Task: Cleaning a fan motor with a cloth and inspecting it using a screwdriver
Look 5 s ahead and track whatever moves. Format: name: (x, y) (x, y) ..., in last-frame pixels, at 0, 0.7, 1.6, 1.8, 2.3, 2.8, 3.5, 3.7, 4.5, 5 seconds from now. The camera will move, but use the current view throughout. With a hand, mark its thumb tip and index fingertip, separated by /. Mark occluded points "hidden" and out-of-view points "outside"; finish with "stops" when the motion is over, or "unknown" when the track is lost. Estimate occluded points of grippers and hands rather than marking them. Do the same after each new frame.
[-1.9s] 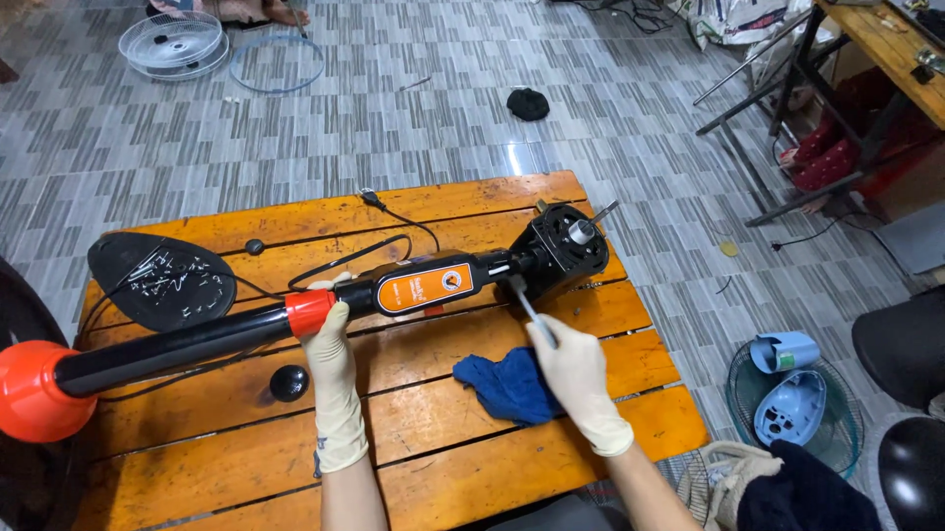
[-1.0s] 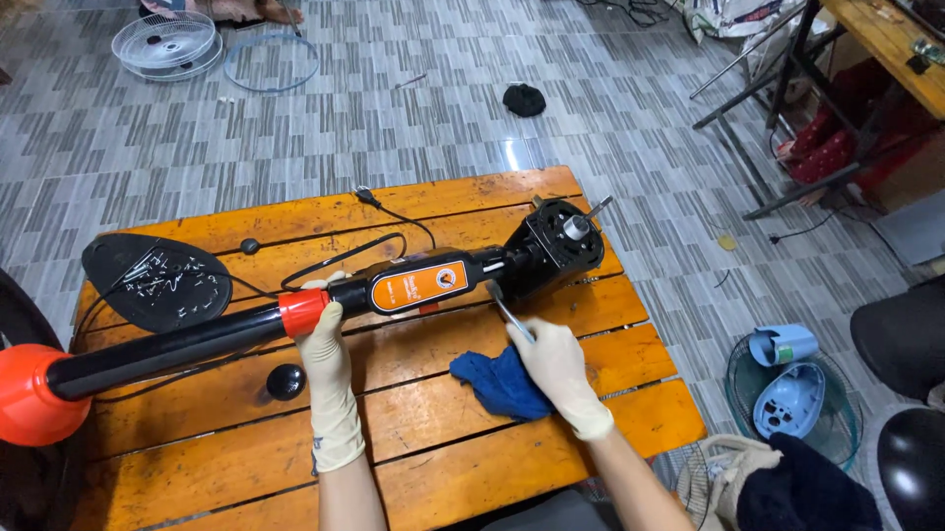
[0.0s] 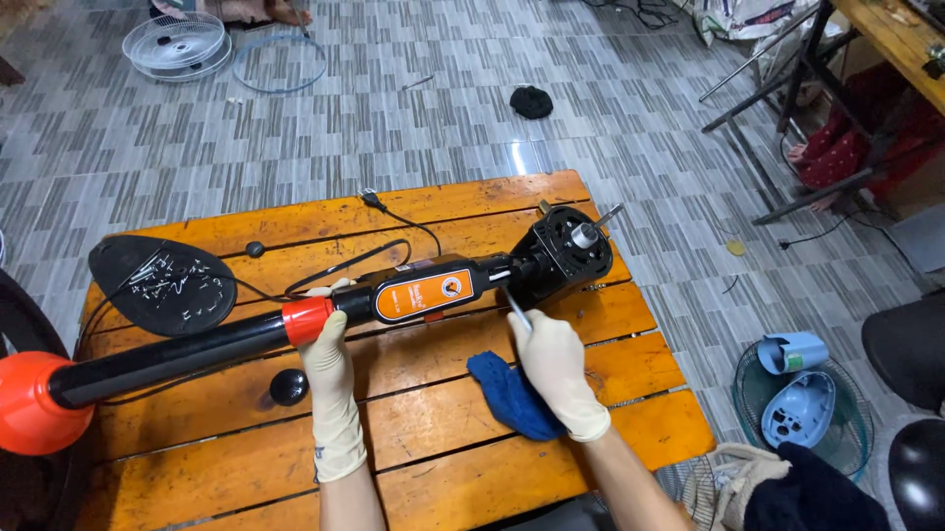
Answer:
grey and white toothbrush: (518, 313) (552, 279) (573, 253) (552, 246) (594, 286) (595, 276) (578, 254) (582, 266) (566, 248) (576, 236)
left hand: (354, 303)/(323, 286) (352, 301)/(321, 283) (355, 303)/(323, 284) (360, 305)/(327, 284) (355, 303)/(322, 280) (331, 319)/(317, 294) (335, 320)/(322, 297) (335, 322)/(322, 297) (328, 323)/(315, 296) (327, 326)/(310, 303)
right hand: (513, 315)/(521, 324) (558, 306)/(565, 315) (591, 276)/(596, 281) (577, 247)/(588, 248) (608, 314)/(602, 301) (611, 293)/(616, 305) (592, 276)/(589, 280) (593, 282)/(599, 299) (576, 277)/(576, 276) (587, 272)/(586, 276)

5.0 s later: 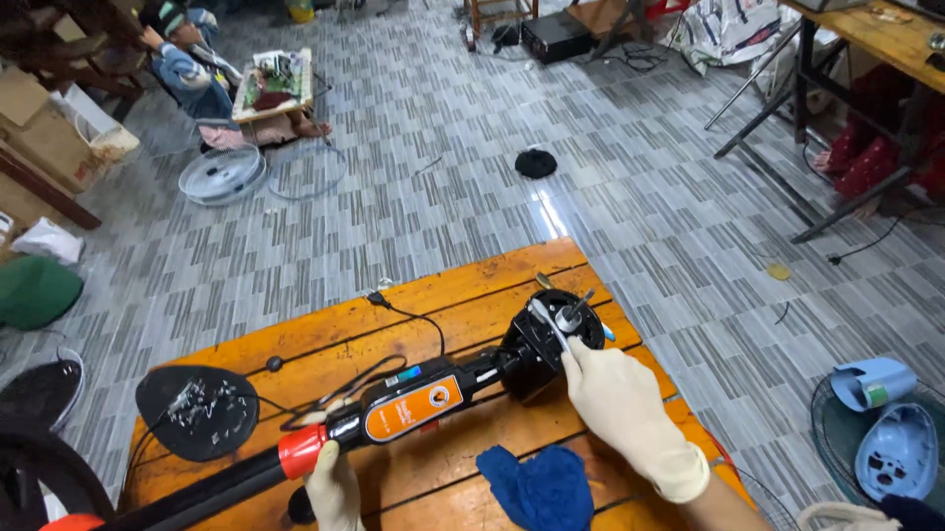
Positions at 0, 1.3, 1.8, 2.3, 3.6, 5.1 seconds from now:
grey and white toothbrush: (554, 327) (546, 336) hidden hidden (553, 348) (563, 346)

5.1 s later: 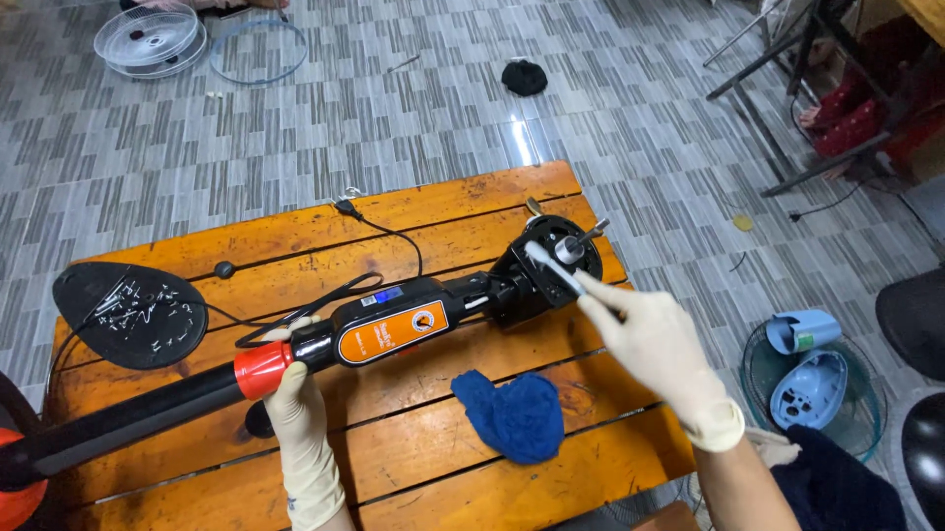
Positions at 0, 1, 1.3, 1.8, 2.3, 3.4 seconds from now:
black and orange stand fan body with motor: (313, 348) (313, 348) (316, 350) (317, 349) (313, 347) (294, 360)
grey and white toothbrush: (563, 274) (520, 272) (517, 267) (530, 271) (561, 260) (593, 308)
left hand: (298, 364)/(286, 334) (299, 363)/(287, 331) (322, 352)/(276, 326) (321, 351)/(279, 325) (300, 362)/(285, 333) (277, 371)/(269, 336)
right hand: (583, 302)/(576, 277) (565, 279)/(561, 298) (549, 258)/(558, 279) (565, 269)/(586, 279) (586, 288)/(569, 252) (617, 349)/(604, 311)

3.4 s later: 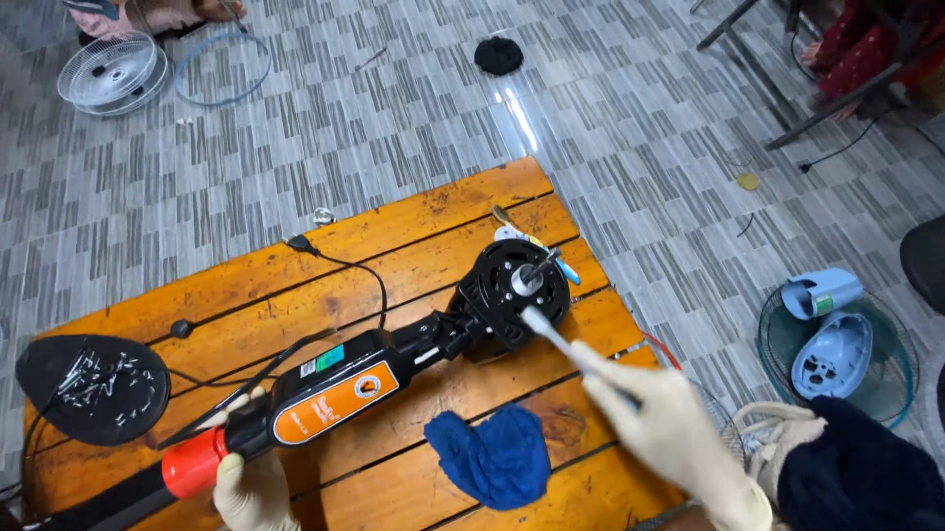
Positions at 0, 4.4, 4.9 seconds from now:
grey and white toothbrush: (561, 342) (501, 282) (513, 284)
right hand: (591, 389)/(574, 344) (523, 321)/(516, 288) (535, 328)/(526, 287)

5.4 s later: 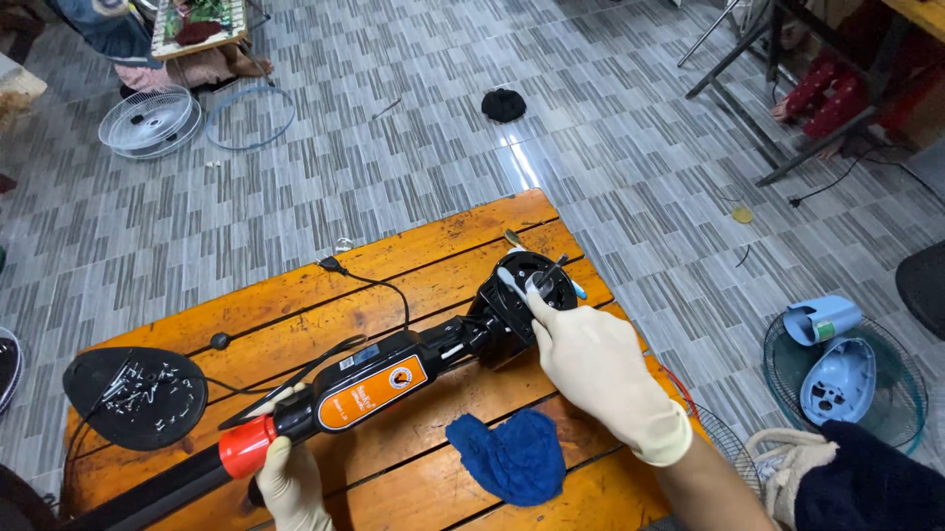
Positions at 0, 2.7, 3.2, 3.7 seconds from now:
grey and white toothbrush: (520, 294) (587, 300) (582, 279) (583, 300)
right hand: (541, 327)/(532, 292) (607, 335)/(593, 304) (601, 317)/(591, 286) (604, 327)/(589, 300)

